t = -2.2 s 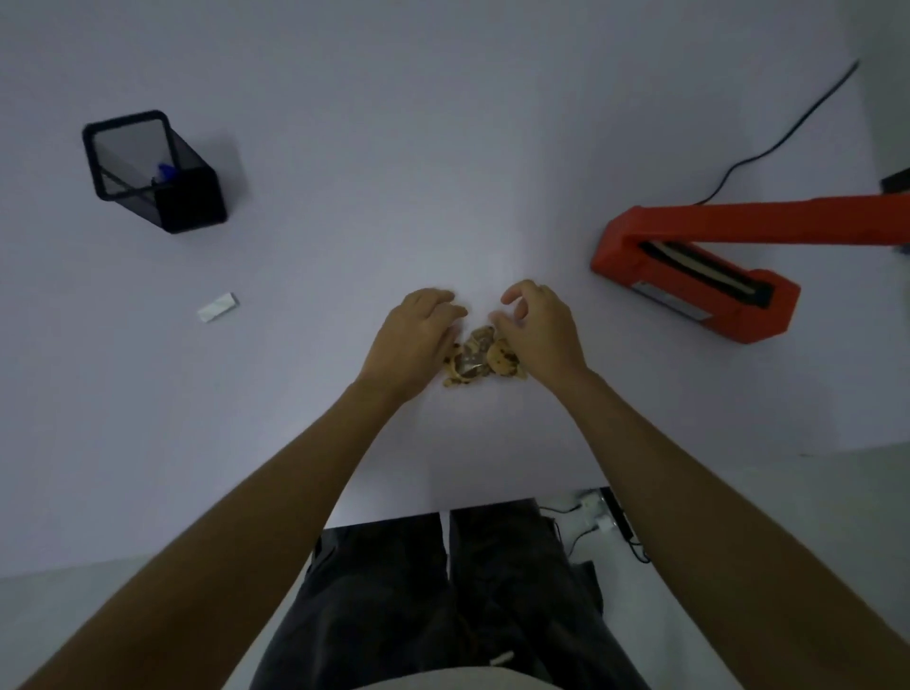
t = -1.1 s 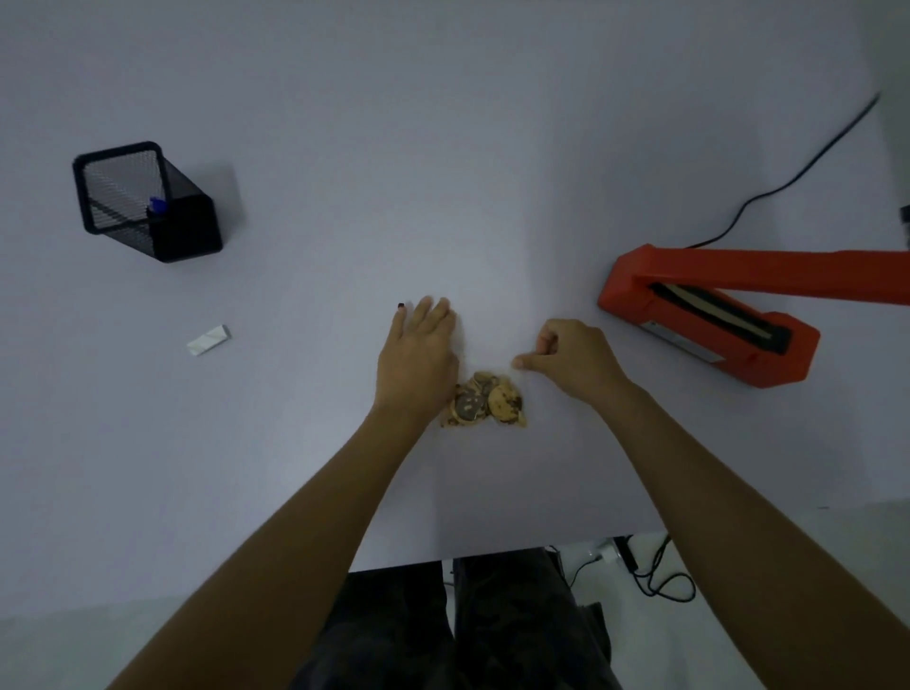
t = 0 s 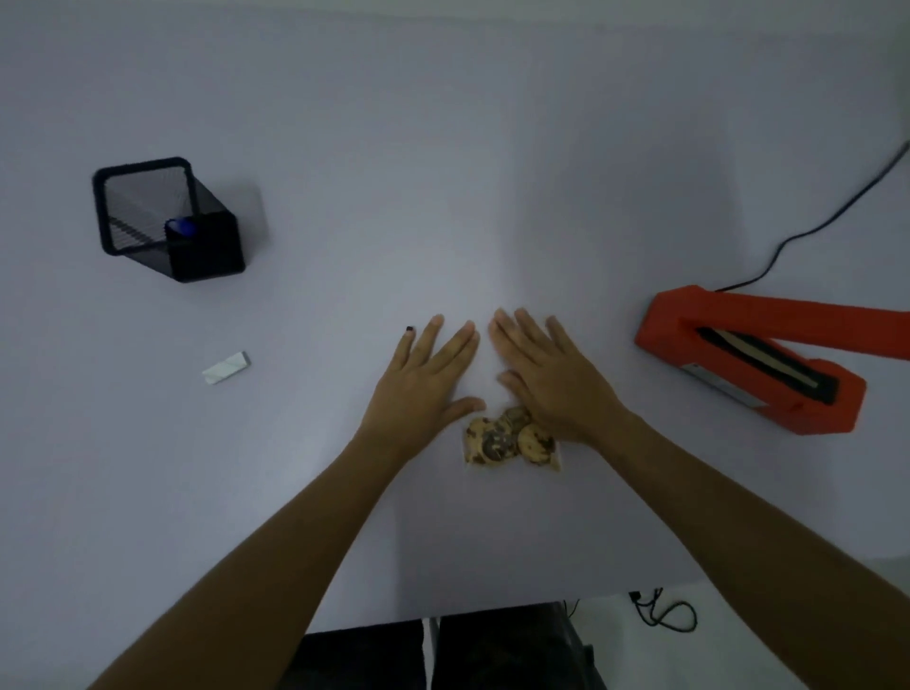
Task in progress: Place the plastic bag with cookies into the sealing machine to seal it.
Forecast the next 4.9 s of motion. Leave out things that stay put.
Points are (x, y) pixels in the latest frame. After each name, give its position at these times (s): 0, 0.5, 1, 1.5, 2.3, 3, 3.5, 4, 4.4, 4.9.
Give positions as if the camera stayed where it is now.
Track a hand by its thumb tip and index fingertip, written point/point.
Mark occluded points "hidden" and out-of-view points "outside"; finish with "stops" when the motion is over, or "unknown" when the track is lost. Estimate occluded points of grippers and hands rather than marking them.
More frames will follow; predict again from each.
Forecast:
left hand: (482, 402)/(469, 337) (477, 395)/(466, 335) (478, 392)/(485, 326) (483, 401)/(491, 324) (482, 402)/(491, 322) (461, 400)/(476, 337) (469, 423)/(487, 367) (495, 381)/(504, 324) (483, 365)/(479, 315) (502, 393)/(475, 320)
right hand: (503, 374)/(496, 326) (531, 389)/(536, 323) (531, 388)/(536, 322) (514, 392)/(554, 293) (536, 384)/(533, 335) (539, 386)/(538, 331) (537, 387)/(538, 332) (537, 385)/(537, 329) (535, 385)/(535, 329) (536, 377)/(565, 320)

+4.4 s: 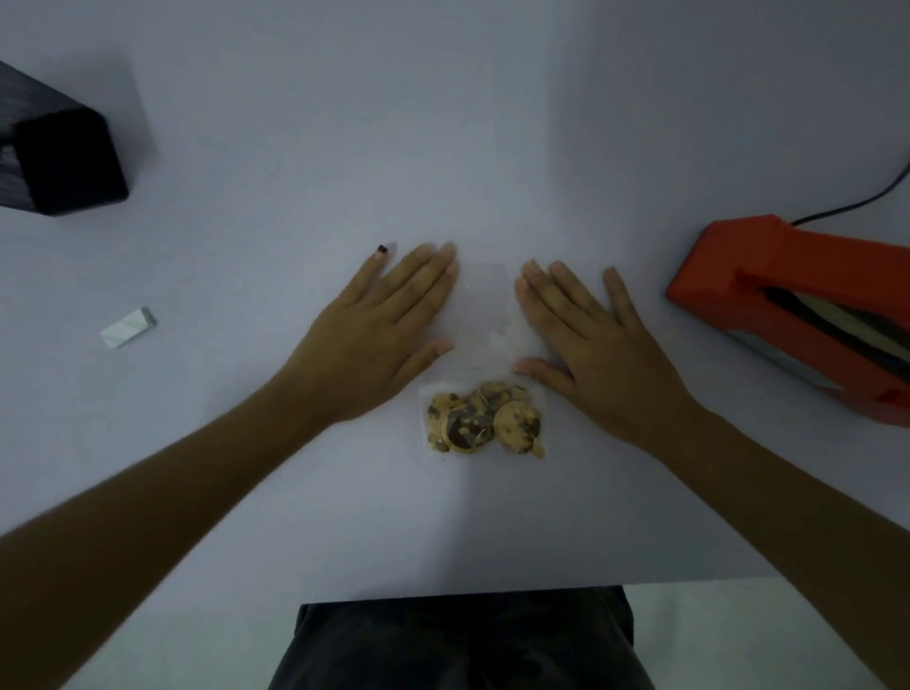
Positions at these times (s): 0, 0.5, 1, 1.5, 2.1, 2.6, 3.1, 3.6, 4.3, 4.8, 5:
clear plastic bag of cookies: (483, 367) (483, 367) (492, 364) (493, 370) (493, 368) (533, 411) (776, 449) (812, 429) (807, 428) (794, 419) (798, 417)
orange heat sealing machine: (799, 313) (799, 313) (799, 313) (799, 313) (799, 313) (799, 313) (799, 313) (799, 313) (799, 313) outside outside
left hand: (449, 334)/(449, 261) (476, 368)/(445, 268) (481, 365)/(447, 265) (458, 332)/(393, 307) (448, 355)/(450, 362) (507, 387)/(511, 394) (760, 437)/(766, 439) (816, 371)/(803, 384) (808, 366)/(782, 377) (799, 361)/(782, 377) (790, 358)/(787, 376)
right hand: (521, 356)/(528, 279) (521, 348)/(569, 268) (537, 350)/(566, 352) (538, 344)/(562, 372) (544, 357)/(581, 361) (579, 398)/(592, 414) (844, 489)/(818, 471) (879, 448)/(858, 438) outside/(893, 475) outside outside

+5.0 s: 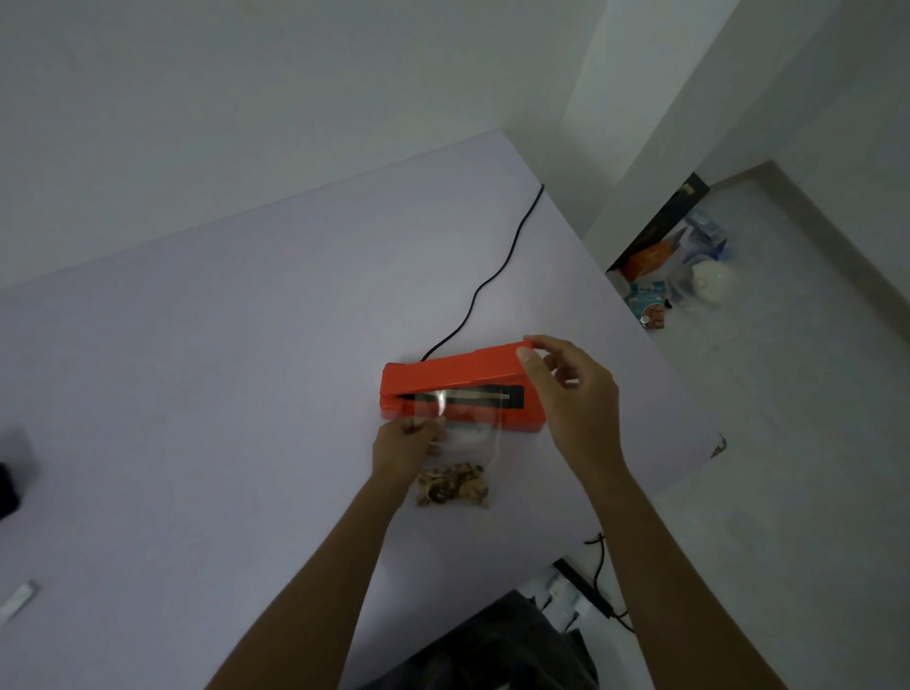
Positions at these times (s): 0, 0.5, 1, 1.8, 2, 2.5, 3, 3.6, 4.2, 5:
left hand: (437, 421)/(442, 430) (440, 419)/(444, 426) (442, 416)/(443, 426) (420, 463)/(423, 452) (419, 464)/(421, 453) (419, 463)/(421, 453) (420, 464)/(421, 452) (396, 431)/(381, 416) (393, 386)/(407, 360) (397, 392)/(402, 365)
right hand: (530, 349)/(529, 342) (551, 376)/(546, 371) (546, 384)/(543, 380) (545, 387)/(571, 402) (544, 387)/(572, 404) (545, 386)/(561, 381) (548, 385)/(570, 373) (578, 380)/(574, 391) (497, 426)/(492, 446) (492, 420)/(483, 416)

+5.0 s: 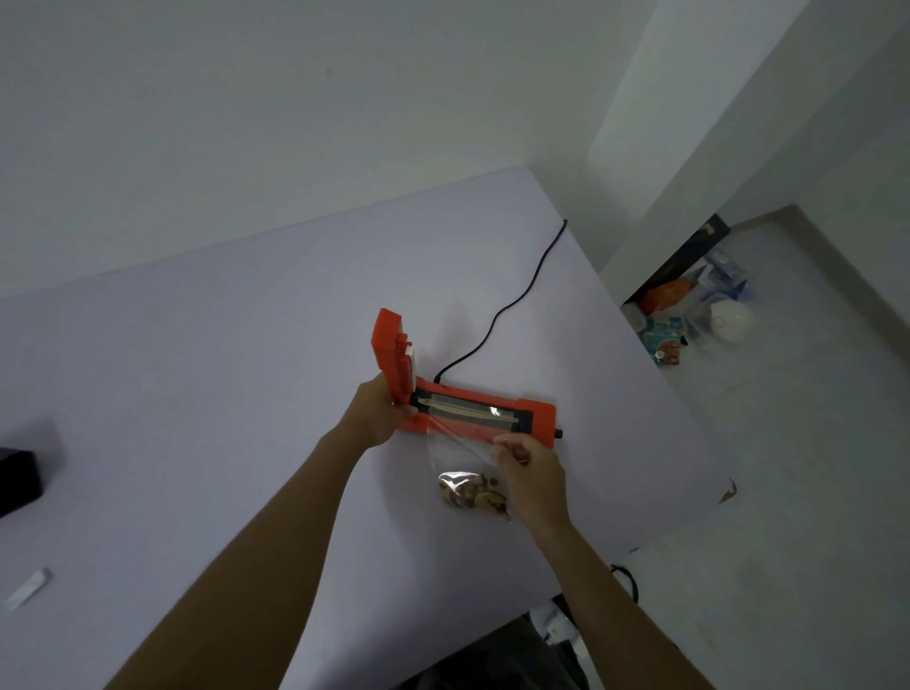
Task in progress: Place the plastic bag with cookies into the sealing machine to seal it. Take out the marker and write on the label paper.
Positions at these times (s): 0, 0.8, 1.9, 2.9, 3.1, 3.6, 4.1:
clear plastic bag of cookies: (471, 458) (467, 454) (266, 554) (237, 571) stops
left hand: (410, 411)/(416, 385) (410, 408)/(412, 375) (222, 551)/(218, 558) outside outside outside outside
right hand: (500, 446)/(492, 442) (489, 448)/(482, 451) (282, 514)/(285, 514) outside outside outside outside

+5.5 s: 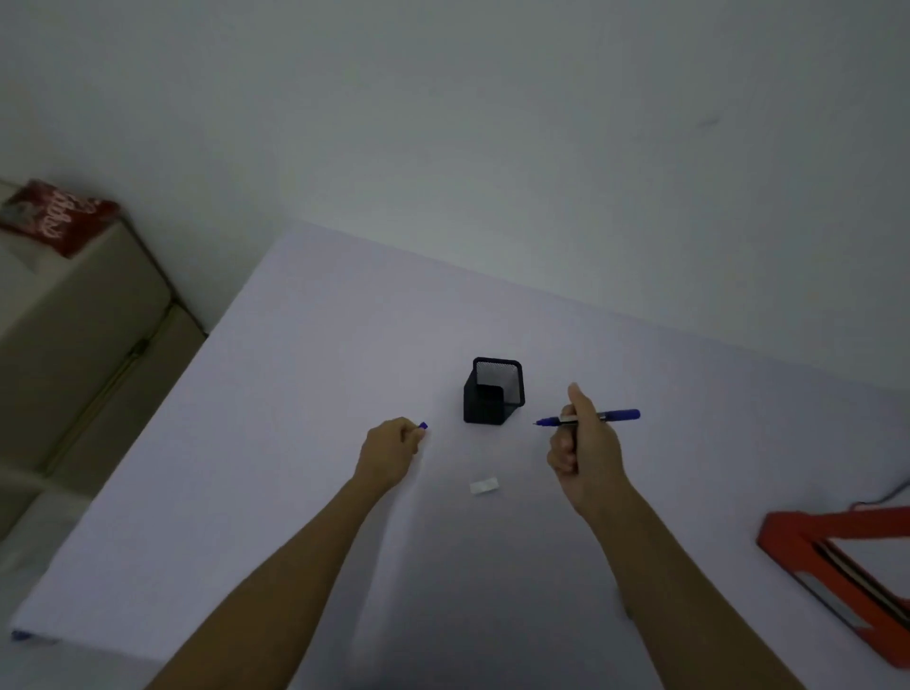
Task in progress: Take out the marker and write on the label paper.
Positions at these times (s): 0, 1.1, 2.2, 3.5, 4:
blue marker: (589, 418) (520, 524) (497, 536) (548, 498) (531, 498)
small blue marker cap: (422, 427) (405, 419) stops
small white label paper: (485, 487) (485, 487) (492, 491) (525, 472) hidden
left hand: (419, 430)/(418, 447) (456, 473)/(458, 473) (496, 488)/(483, 482) (520, 469)/(516, 465) (513, 477)/(513, 484)
right hand: (568, 388)/(567, 421) (514, 517)/(500, 492) (491, 551)/(499, 509) (536, 474)/(537, 485) (527, 484)/(526, 491)

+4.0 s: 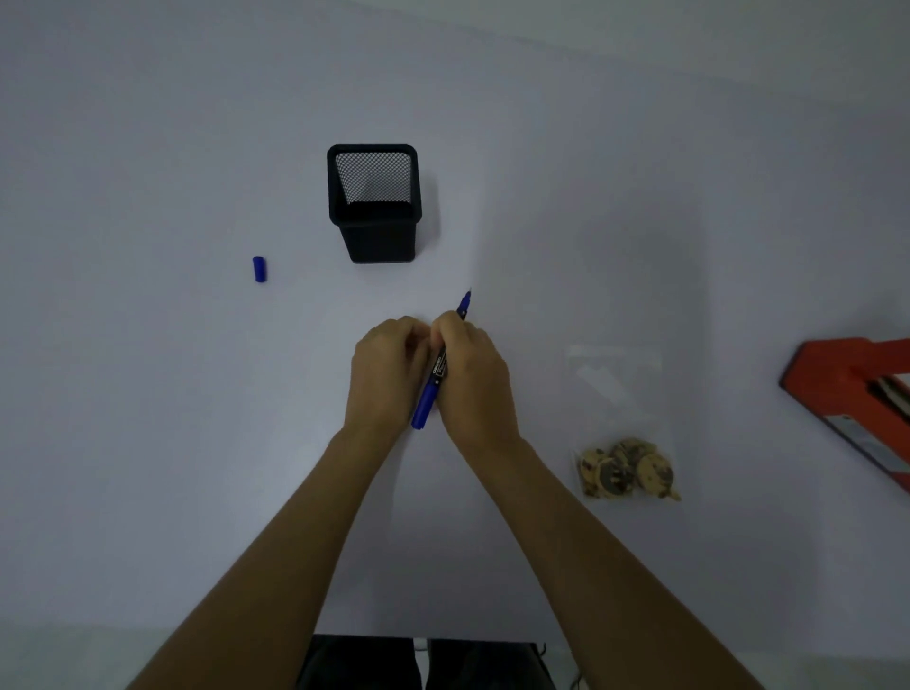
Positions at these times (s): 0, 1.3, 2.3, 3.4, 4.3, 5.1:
blue marker: (441, 363) (468, 299) (467, 304) (472, 301) stops
left hand: (423, 333)/(427, 343) (425, 387)/(425, 356) stops
right hand: (439, 342)/(435, 353) (415, 281)/(431, 311) (432, 299)/(441, 322) (433, 296)/(442, 322) stops

